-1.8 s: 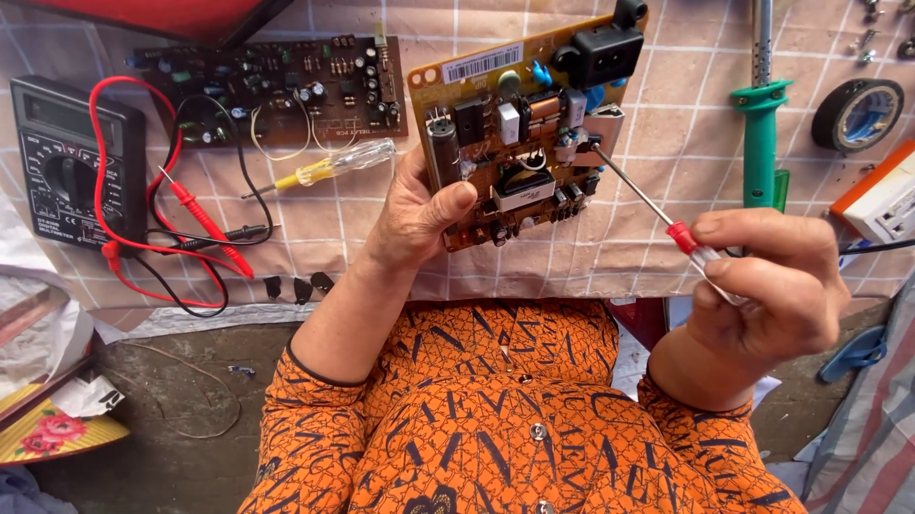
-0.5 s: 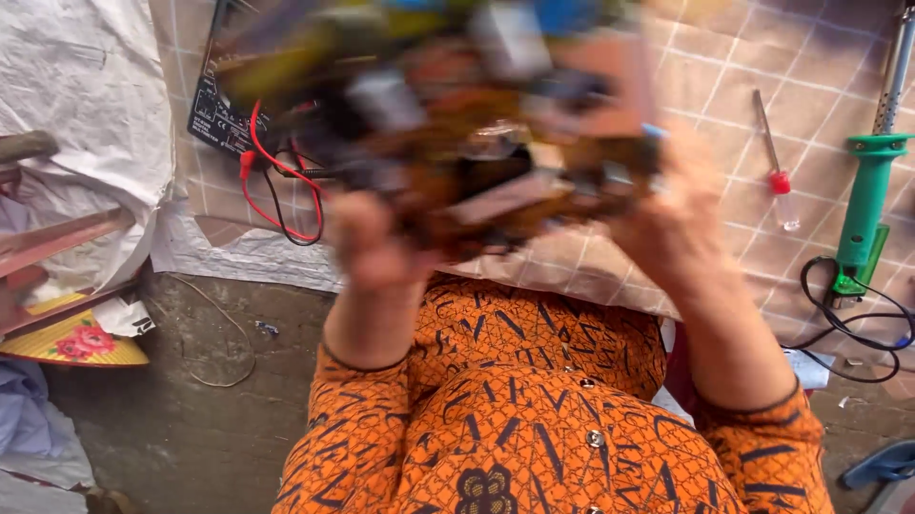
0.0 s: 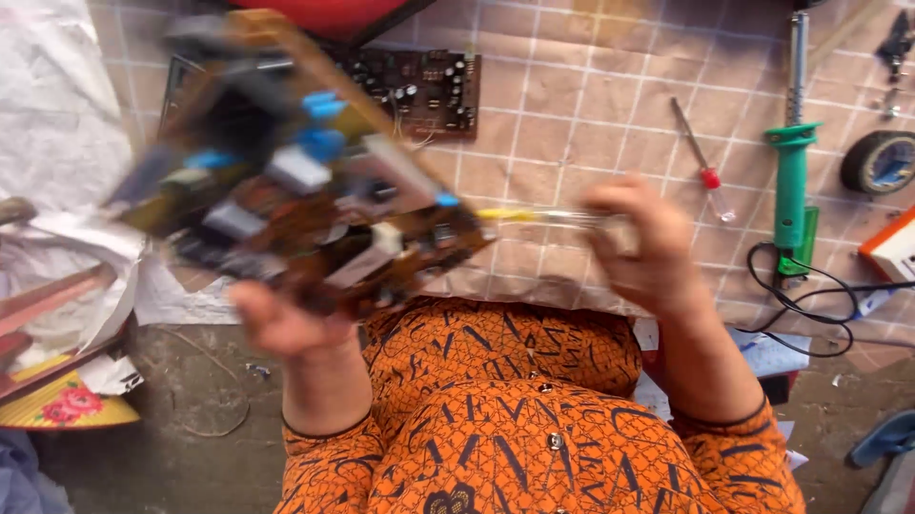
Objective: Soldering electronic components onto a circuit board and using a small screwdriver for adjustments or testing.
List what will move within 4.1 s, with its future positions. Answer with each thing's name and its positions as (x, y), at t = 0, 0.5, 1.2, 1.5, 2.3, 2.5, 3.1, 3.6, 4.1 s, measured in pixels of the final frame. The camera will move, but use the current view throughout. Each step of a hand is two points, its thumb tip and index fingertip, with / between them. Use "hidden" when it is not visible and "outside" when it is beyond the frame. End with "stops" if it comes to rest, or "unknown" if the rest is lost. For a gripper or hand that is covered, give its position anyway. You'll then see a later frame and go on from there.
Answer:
orange-brown power supply circuit board: (300, 171) (563, 147) stops
yellow and clear tester screwdriver: (543, 217) (783, 242) (724, 200) (704, 191) (711, 195) (713, 192) (707, 190) (708, 174) (714, 184)
left hand: (242, 288)/(267, 197) (516, 176)/(520, 145) (515, 174)/(522, 138) (514, 175)/(524, 144) stops
right hand: (583, 222)/(589, 197) (837, 297)/(845, 272) (746, 269)/(758, 252) (710, 262)/(728, 245) (723, 248)/(742, 222) (713, 237)/(758, 214) (751, 242)/(762, 214) (758, 220)/(746, 216) (726, 223)/(750, 211)

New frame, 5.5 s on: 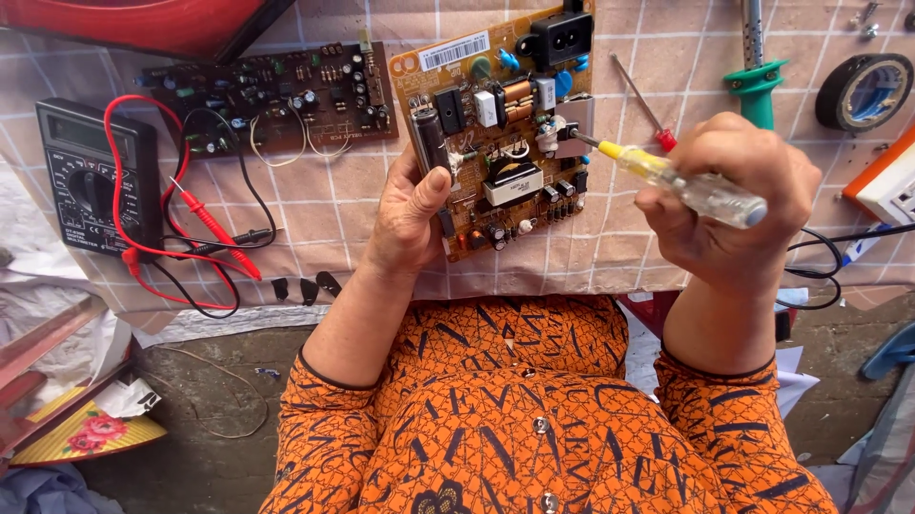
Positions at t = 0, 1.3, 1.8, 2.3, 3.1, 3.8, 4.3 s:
yellow and clear tester screwdriver: (663, 174) (620, 13) (669, 172) (621, 192) (549, 200) (632, 222) (714, 238)
right hand: (639, 196)/(677, 169) (616, 20)/(640, 26) (681, 187)/(770, 166) (641, 214)/(652, 209) (618, 233)/(619, 226) (630, 228)/(631, 197) (734, 296)/(722, 254)

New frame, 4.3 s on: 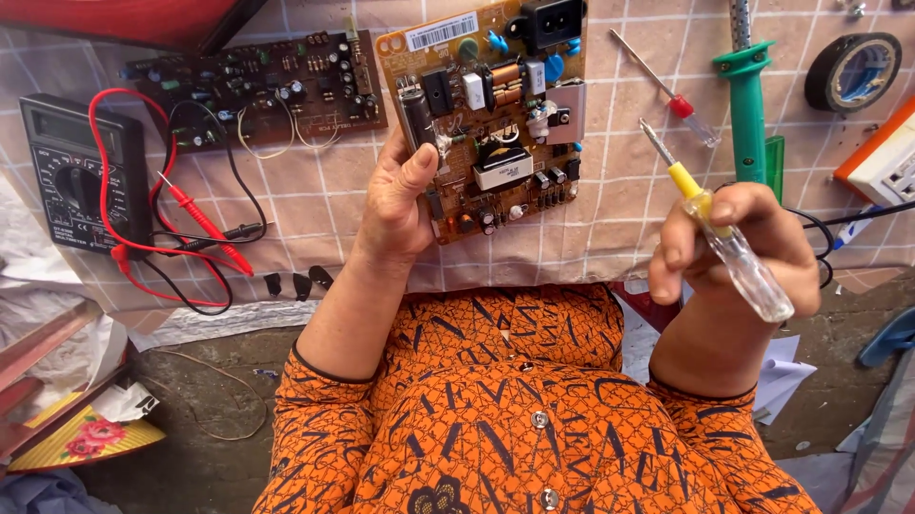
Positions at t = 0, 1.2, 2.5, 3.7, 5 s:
yellow and clear tester screwdriver: (711, 217) (603, 161) (675, 162) hidden hidden
left hand: (431, 151)/(439, 110) (439, 148)/(445, 109) (676, 161)/(729, 90) (619, 142)/(681, 103) (635, 178)/(684, 129)
right hand: (732, 276)/(718, 232) (578, 161)/(597, 148) (619, 174)/(603, 120) (577, 108)/(595, 113) (582, 120)/(571, 109)

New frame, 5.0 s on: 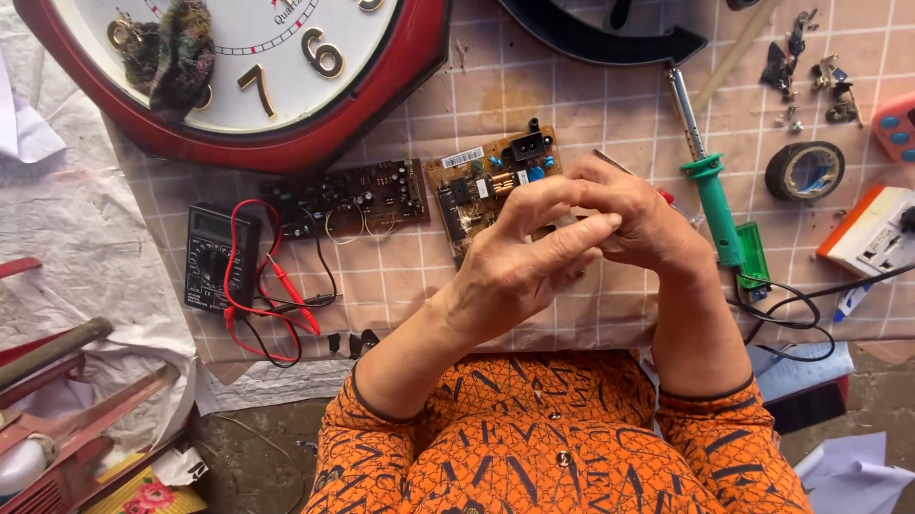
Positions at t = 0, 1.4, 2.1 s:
left hand: (587, 252)/(608, 221) (586, 237)/(613, 219) (435, 243)/(424, 212)
right hand: (566, 213)/(557, 206) (574, 215)/(555, 210) (576, 155)/(577, 161)

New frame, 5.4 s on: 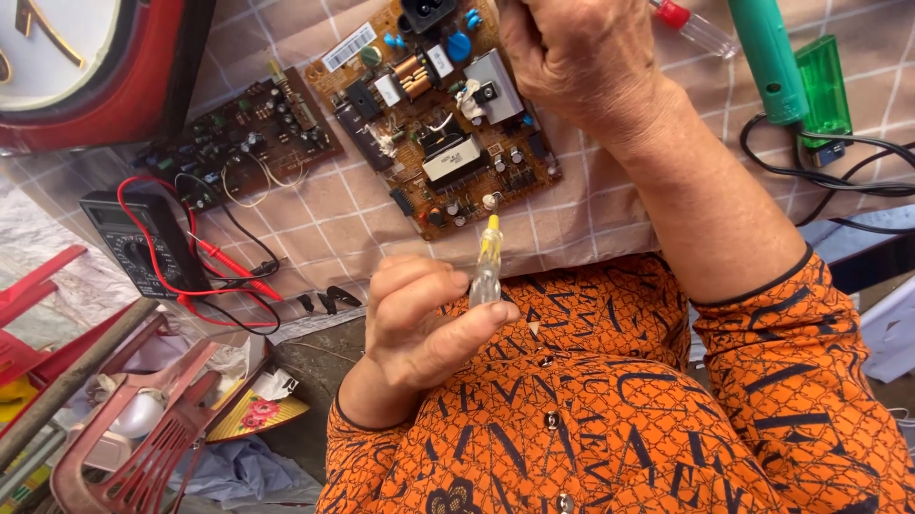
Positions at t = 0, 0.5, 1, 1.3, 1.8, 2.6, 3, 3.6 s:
yellow and clear tester screwdriver: (489, 260) (491, 260) (492, 263) (483, 262) (458, 265) (455, 272) (475, 273) (457, 268)
left hand: (508, 309)/(501, 303) (507, 321)/(516, 312) (498, 318)/(520, 309) (500, 324)/(523, 313) (469, 314)/(499, 303) (460, 343)/(512, 312) (510, 328)/(503, 322) (461, 330)/(492, 310)

